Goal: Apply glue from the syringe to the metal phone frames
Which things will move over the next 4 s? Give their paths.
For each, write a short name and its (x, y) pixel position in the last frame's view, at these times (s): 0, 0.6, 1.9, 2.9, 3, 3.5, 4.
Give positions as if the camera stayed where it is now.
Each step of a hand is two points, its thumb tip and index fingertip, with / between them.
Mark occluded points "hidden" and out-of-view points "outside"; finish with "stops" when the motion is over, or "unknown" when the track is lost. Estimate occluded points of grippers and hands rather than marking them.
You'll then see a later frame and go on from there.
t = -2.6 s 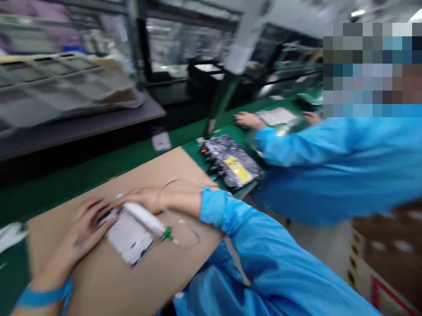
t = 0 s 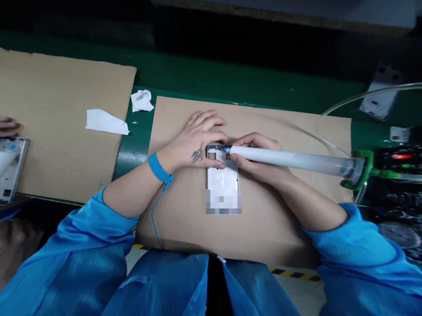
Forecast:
white glue syringe with green cap: (295, 161) (298, 160) (307, 159) (302, 159) (301, 159) (301, 158) (305, 175)
left hand: (227, 172)/(226, 145) (227, 172)/(226, 146) (227, 173)/(225, 147) (227, 172)/(226, 147) (227, 172)/(226, 147) (227, 172)/(226, 146) (219, 130)/(215, 123)
right hand: (227, 154)/(234, 149) (227, 154)/(236, 150) (231, 153)/(240, 150) (231, 151)/(238, 146) (230, 151)/(237, 147) (229, 150)/(237, 146) (251, 164)/(241, 144)

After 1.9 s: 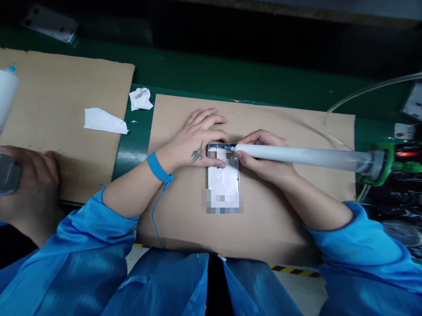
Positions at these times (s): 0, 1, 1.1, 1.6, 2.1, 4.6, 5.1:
white glue syringe with green cap: (310, 157) (305, 156) (304, 156) (304, 156) (308, 174) hidden (242, 152)
silver metal phone frame: (224, 178) (224, 178) (224, 178) (224, 178) (221, 174) (352, 47) (352, 47)
left hand: (228, 172)/(226, 145) (228, 171)/(227, 145) (227, 171)/(226, 145) (228, 171)/(227, 145) (220, 128)/(215, 121) (283, 238)/(272, 229) (301, 231)/(293, 220)
right hand: (232, 151)/(241, 148) (232, 149)/(239, 144) (231, 149)/(238, 145) (230, 148)/(238, 144) (253, 162)/(242, 142) unknown

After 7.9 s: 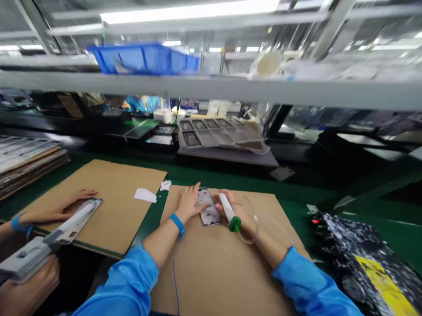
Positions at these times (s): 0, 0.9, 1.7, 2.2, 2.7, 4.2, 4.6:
white glue syringe with green cap: (228, 209) (249, 208) (250, 211) (250, 213) (251, 213) (252, 211) (254, 211)
silver metal phone frame: (208, 207) (214, 228) (217, 233) stops
left hand: (211, 204)/(200, 185) (219, 222)/(213, 208) (223, 230)/(215, 213) stops
right hand: (213, 205)/(218, 194) (225, 202)/(225, 202) (218, 212)/(221, 210) (218, 213)/(220, 210) (218, 212)/(221, 210) stops

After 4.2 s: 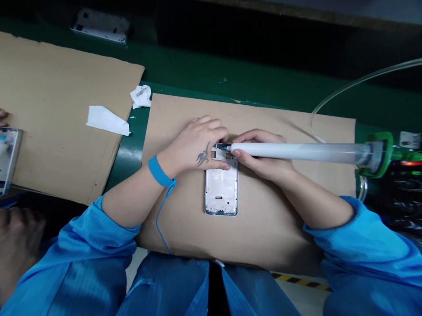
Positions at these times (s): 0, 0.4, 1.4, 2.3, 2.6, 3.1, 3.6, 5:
white glue syringe with green cap: (305, 152) (308, 152) (315, 149) (317, 148) (316, 148) (316, 148) (310, 152) (280, 143)
silver metal phone frame: (222, 180) (222, 180) (222, 180) (222, 180) (222, 180) (222, 180) (222, 180) (248, 131)
left hand: (233, 174)/(220, 146) (233, 173)/(221, 145) (235, 174)/(222, 146) (241, 173)/(223, 146) (241, 173)/(224, 147) (241, 173)/(224, 147) (237, 172)/(222, 146) (213, 145)/(207, 114)
right hand: (228, 151)/(234, 147) (231, 151)/(235, 147) (229, 150)/(239, 147) (230, 149)/(240, 145) (230, 148)/(240, 143) (230, 147)/(239, 142) (229, 148)/(236, 142) (253, 120)/(260, 110)

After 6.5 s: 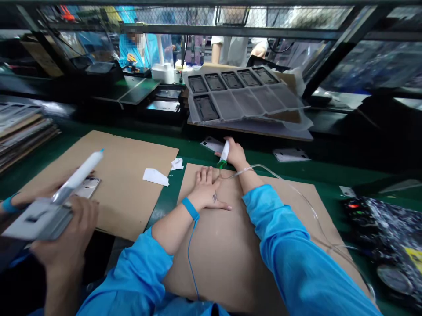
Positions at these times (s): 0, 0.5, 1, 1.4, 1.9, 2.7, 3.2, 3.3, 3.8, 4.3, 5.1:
white glue syringe with green cap: (225, 153) (237, 160) (252, 197) (267, 166) (262, 133) (255, 121) (284, 193) (285, 195) (286, 195) (284, 199) (284, 199)
silver metal phone frame: (213, 144) (221, 151) (235, 181) (237, 206) (237, 206) (237, 206) (244, 202) (239, 207) (239, 216) (241, 218) (241, 218)
left hand: (233, 211)/(222, 174) (232, 205)/(222, 175) (214, 160)/(210, 156) (206, 152)/(208, 152) (210, 155)/(211, 154) (224, 170)/(222, 165) (234, 209)/(225, 186) (230, 207)/(228, 184) (238, 210)/(233, 190) (239, 212)/(234, 192) (243, 212)/(237, 191)
right hand: (215, 154)/(225, 139) (223, 157)/(231, 144) (239, 193)/(244, 175) (240, 160)/(241, 161) (240, 122)/(234, 125) (241, 112)/(223, 119) (254, 180)/(254, 170) (254, 180)/(251, 172) (249, 192)/(246, 190) (242, 194)/(246, 192) (241, 196)/(246, 192)

